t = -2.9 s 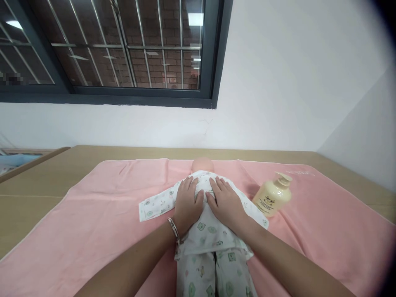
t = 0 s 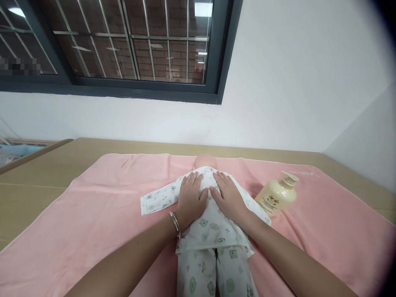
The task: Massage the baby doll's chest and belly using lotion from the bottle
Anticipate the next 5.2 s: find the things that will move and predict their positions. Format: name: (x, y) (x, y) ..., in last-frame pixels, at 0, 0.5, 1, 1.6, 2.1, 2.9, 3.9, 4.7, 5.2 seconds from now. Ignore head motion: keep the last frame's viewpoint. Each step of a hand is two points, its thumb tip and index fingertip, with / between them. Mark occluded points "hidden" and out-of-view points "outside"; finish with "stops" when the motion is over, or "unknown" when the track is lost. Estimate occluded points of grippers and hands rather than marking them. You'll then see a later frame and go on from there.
left hand: (205, 188)/(204, 176) (205, 189)/(203, 175) (206, 189)/(207, 180) (206, 189)/(208, 183) (205, 188)/(203, 176) (204, 188)/(202, 176) (204, 188)/(204, 178) (200, 188)/(199, 172) (200, 188)/(198, 171)
right hand: (212, 187)/(213, 174) (212, 187)/(212, 174) (213, 192)/(211, 181) (212, 192)/(210, 181) (213, 188)/(212, 175) (213, 188)/(212, 175) (213, 188)/(211, 175) (208, 196)/(203, 179) (210, 197)/(204, 178)

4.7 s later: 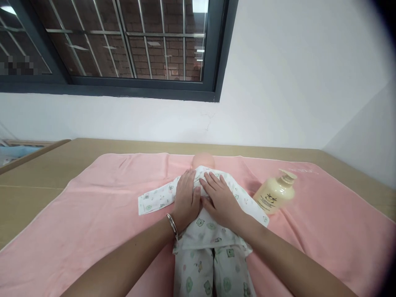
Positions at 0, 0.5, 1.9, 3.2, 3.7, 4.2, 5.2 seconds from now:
left hand: (197, 188)/(196, 172) (197, 188)/(195, 171) (258, 147)/(271, 150) (228, 178)/(237, 183) (211, 182)/(232, 177) (203, 177)/(205, 171) (196, 182)/(200, 176)
right hand: (205, 196)/(201, 179) (207, 197)/(201, 178) (303, 178)/(282, 172) (211, 231)/(206, 187) (206, 278)/(193, 229) (207, 189)/(205, 175) (209, 197)/(202, 184)

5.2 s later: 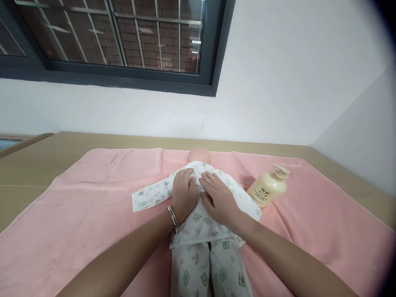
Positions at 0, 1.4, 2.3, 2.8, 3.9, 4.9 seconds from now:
left hand: (192, 177)/(196, 171) (199, 181)/(199, 172) stops
right hand: (205, 192)/(198, 179) (207, 180)/(203, 170) (204, 183)/(206, 172) (204, 184)/(202, 171) (207, 176)/(205, 167) (205, 188)/(205, 175)

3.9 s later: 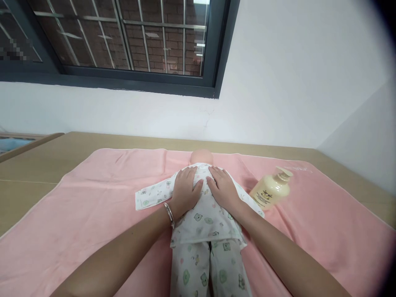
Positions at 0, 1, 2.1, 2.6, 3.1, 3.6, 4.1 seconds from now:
left hand: (201, 180)/(199, 168) (201, 181)/(198, 169) (202, 182)/(203, 179) (202, 181)/(203, 173) (201, 182)/(199, 173) stops
right hand: (209, 176)/(207, 168) (206, 188)/(207, 175) (208, 183)/(206, 177) (207, 181)/(205, 169) stops

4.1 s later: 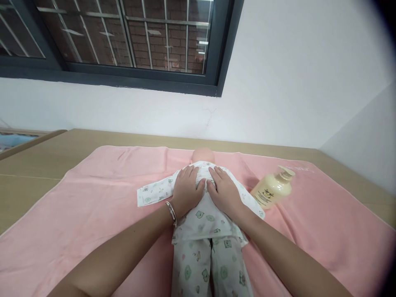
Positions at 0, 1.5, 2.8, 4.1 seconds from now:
left hand: (202, 179)/(201, 169) (201, 179)/(201, 168) (194, 179)/(195, 165) (266, 141)/(277, 149)
right hand: (210, 181)/(209, 168) (207, 181)/(208, 168) (205, 191)/(198, 178) (293, 181)/(279, 171)

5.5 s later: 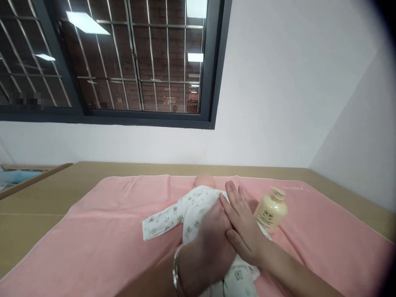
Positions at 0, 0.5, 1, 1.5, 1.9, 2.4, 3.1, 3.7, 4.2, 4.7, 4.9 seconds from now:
right hand: (221, 233)/(218, 200) (213, 234)/(203, 205) (211, 208)/(210, 194) (211, 206)/(209, 193) (211, 205)/(211, 193) (210, 211)/(210, 198) (212, 211)/(212, 195) (212, 209)/(214, 193) (214, 210)/(216, 196) (214, 209)/(213, 193) (215, 219)/(212, 201)

